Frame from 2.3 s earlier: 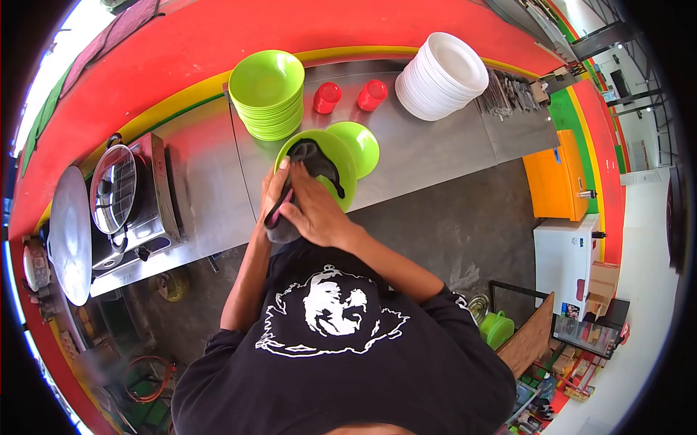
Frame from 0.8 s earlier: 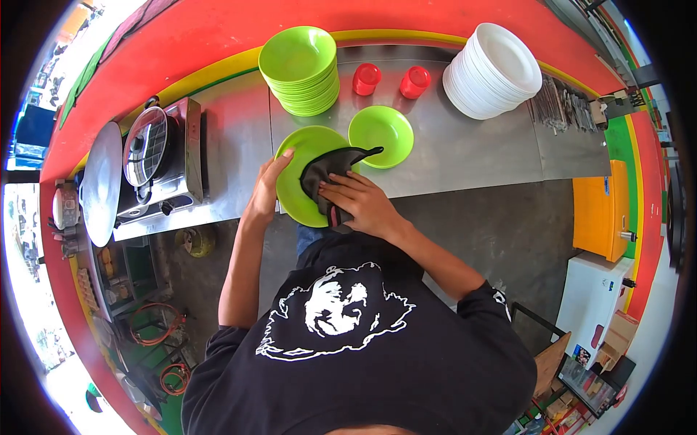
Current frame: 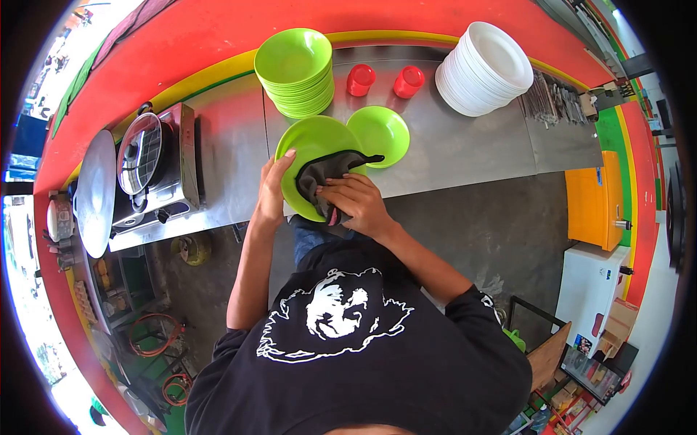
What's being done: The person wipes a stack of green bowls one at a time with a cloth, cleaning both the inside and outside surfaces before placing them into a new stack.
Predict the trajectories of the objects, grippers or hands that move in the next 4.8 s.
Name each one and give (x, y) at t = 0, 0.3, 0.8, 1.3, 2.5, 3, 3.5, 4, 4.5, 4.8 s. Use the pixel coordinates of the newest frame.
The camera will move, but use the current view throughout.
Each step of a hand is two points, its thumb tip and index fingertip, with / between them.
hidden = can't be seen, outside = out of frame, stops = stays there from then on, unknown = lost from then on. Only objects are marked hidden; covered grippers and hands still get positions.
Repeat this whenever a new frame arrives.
dark grey cloth: (325, 176) (336, 185) (365, 187) (408, 173) (405, 174) (398, 191) (375, 166) (396, 187) (397, 191) (403, 186)
green plastic bowl: (317, 166) (339, 165) (360, 171) (359, 179) (372, 188) (362, 202) (355, 207) (357, 187) (363, 202) (364, 194)
left hand: (290, 152)/(306, 150) (308, 159)/(320, 153) (326, 142)/(344, 146) (317, 145)/(335, 167) (331, 147)/(349, 181) (349, 151)/(360, 179) (326, 171)/(337, 198) (316, 156)/(340, 180) (338, 158)/(350, 187) (325, 167)/(346, 179)
right hand: (336, 211)/(321, 192) (336, 219)/(325, 195) (373, 222)/(367, 203) (394, 177)/(394, 161) (390, 208)/(408, 165) (378, 209)/(387, 153) (365, 212)/(364, 175) (383, 195)/(397, 160) (381, 205)/(390, 158) (390, 188)/(398, 161)

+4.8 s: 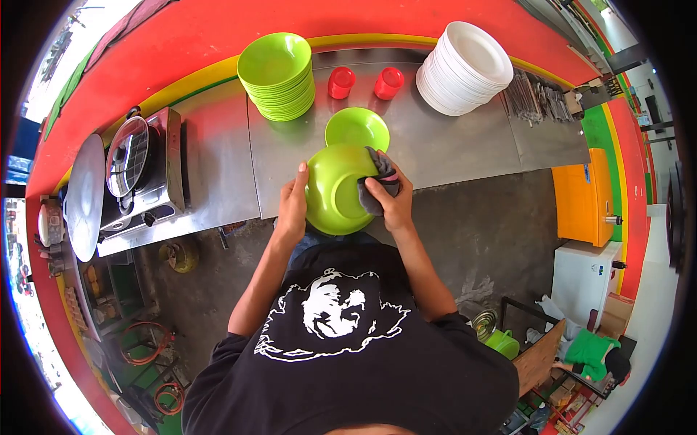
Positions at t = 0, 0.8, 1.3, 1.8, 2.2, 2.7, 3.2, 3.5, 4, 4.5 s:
dark grey cloth: (379, 181) (358, 174) (331, 190) (374, 186) (379, 204) (397, 171) (401, 149) (398, 145) (397, 153) (378, 148)
green plastic bowl: (341, 189) (326, 199) (320, 222) (332, 199) (343, 200) (352, 159) (360, 140) (359, 139) (359, 137) (356, 134)
left hand: (301, 164)/(324, 175) (296, 159)/(318, 181) (302, 175)/(314, 201) (293, 173)/(293, 204) (310, 187)/(310, 182) (321, 154)/(316, 130) (331, 142)/(327, 118) (332, 139)/(326, 119) (332, 141)/(323, 125) (305, 125)/(303, 118)
right hand: (365, 182)/(374, 156) (349, 201)/(355, 168) (330, 226)/(321, 201) (372, 175)/(363, 169) (385, 184)/(373, 182) (389, 169)/(394, 170) (393, 146)/(399, 146) (389, 143)/(397, 143) (391, 147)/(396, 147) (377, 141)/(383, 145)

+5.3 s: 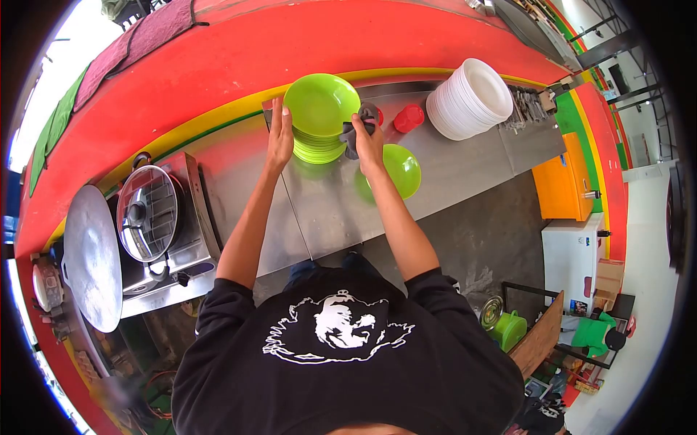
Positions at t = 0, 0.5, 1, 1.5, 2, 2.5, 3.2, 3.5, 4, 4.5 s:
dark grey cloth: (359, 128) (359, 127) (347, 217) (313, 199) (299, 229) (311, 233) (322, 228) (301, 236) (304, 231) (282, 236)
green plastic bowl: (321, 104) (323, 105) (303, 184) (310, 214) (316, 220) (315, 225) (310, 230) (312, 224) (299, 222) (299, 218)
left hand: (285, 107)/(282, 98) (283, 103)/(281, 91) (255, 177)/(270, 164) (273, 199)/(291, 190) (289, 198)/(304, 193) (286, 203)/(298, 202) (288, 203)/(300, 200) (288, 201)/(299, 196) (273, 198)/(283, 190) (270, 199)/(281, 191)
right hand: (353, 115)/(354, 118) (351, 117)/(353, 117) (351, 200)/(356, 187) (290, 234)/(306, 199) (280, 267)/(292, 228) (288, 273)/(311, 231) (327, 259)/(314, 230) (294, 275)/(292, 235) (310, 266)/(292, 237) (285, 268)/(274, 236)

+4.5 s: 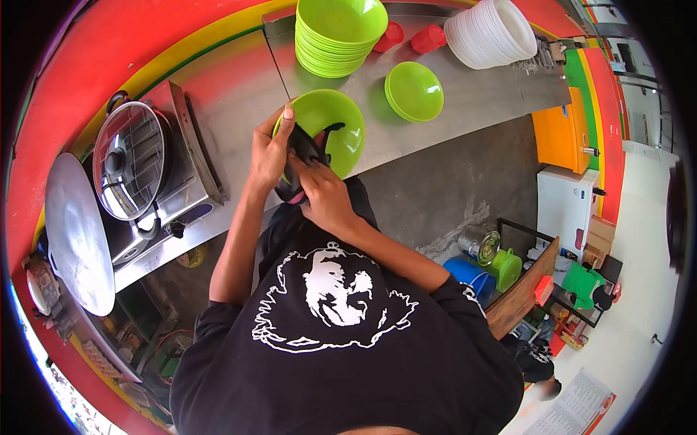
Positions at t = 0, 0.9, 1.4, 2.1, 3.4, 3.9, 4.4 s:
dark grey cloth: (303, 158) (314, 139) (305, 138) (318, 140) (336, 132) (438, 124) (457, 103)
green plastic bowl: (321, 136) (299, 136) (299, 136) (306, 137) (344, 114) (394, 121) (429, 129)
left hand: (292, 110)/(302, 103) (276, 132)/(278, 101) (276, 125)/(290, 112) (283, 119)/(295, 107) (307, 92)/(333, 99) (357, 88)/(365, 109) (395, 77)/(396, 107)
right hand: (305, 198)/(294, 157) (325, 178)/(304, 149) (320, 184)/(296, 147) (315, 196)/(304, 147) (340, 167)/(333, 141) (444, 113)/(428, 108) (455, 119)/(454, 91)

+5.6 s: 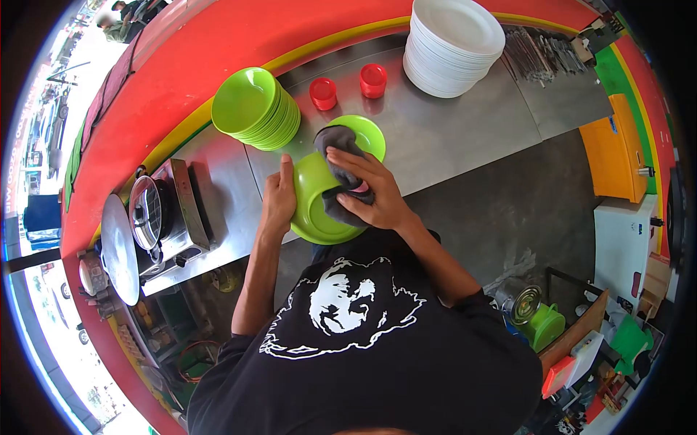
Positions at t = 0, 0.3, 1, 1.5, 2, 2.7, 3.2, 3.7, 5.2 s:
dark grey cloth: (343, 174) (365, 180) (338, 180) (359, 173) (336, 184) (324, 187) (344, 163) (380, 181) (384, 170)
green plastic bowl: (329, 199) (334, 197) (328, 212) (329, 181) (320, 207) (318, 214) (317, 179) (333, 177) (347, 147)
left hand: (286, 154)/(309, 177) (296, 147)/(321, 167) (311, 167)/(326, 190) (288, 170)/(313, 172) (298, 163)/(318, 177) (295, 171)/(314, 189) (271, 163)/(287, 193) (317, 197)/(310, 197) (318, 148)/(313, 140)
right hand: (343, 198)/(335, 156) (363, 189)/(349, 151) (345, 213)/(325, 176) (351, 172)/(354, 141) (334, 203)/(315, 167) (327, 216)/(307, 184) (341, 172)/(351, 133) (371, 156)/(361, 155) (372, 147)/(391, 156)

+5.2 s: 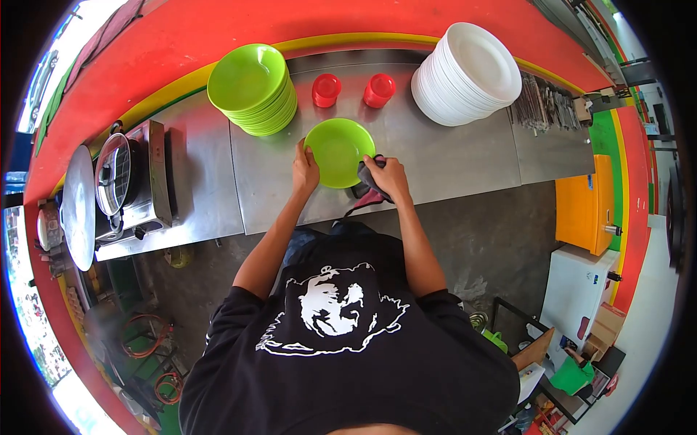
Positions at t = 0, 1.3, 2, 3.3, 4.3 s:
dark grey cloth: (370, 183) (284, 92) (276, 98) (264, 194) (267, 176)
green plastic bowl: (246, 77) (231, 79) (229, 80) (250, 182) (275, 176)
left hand: (309, 146)/(305, 136) (197, 92)/(206, 80) (194, 85)/(200, 70) (225, 161)/(247, 159) (245, 151)/(266, 153)
right hand: (364, 158)/(380, 171) (282, 72)/(290, 77) (275, 74)/(288, 78) (235, 240)/(255, 192) (249, 228)/(255, 170)

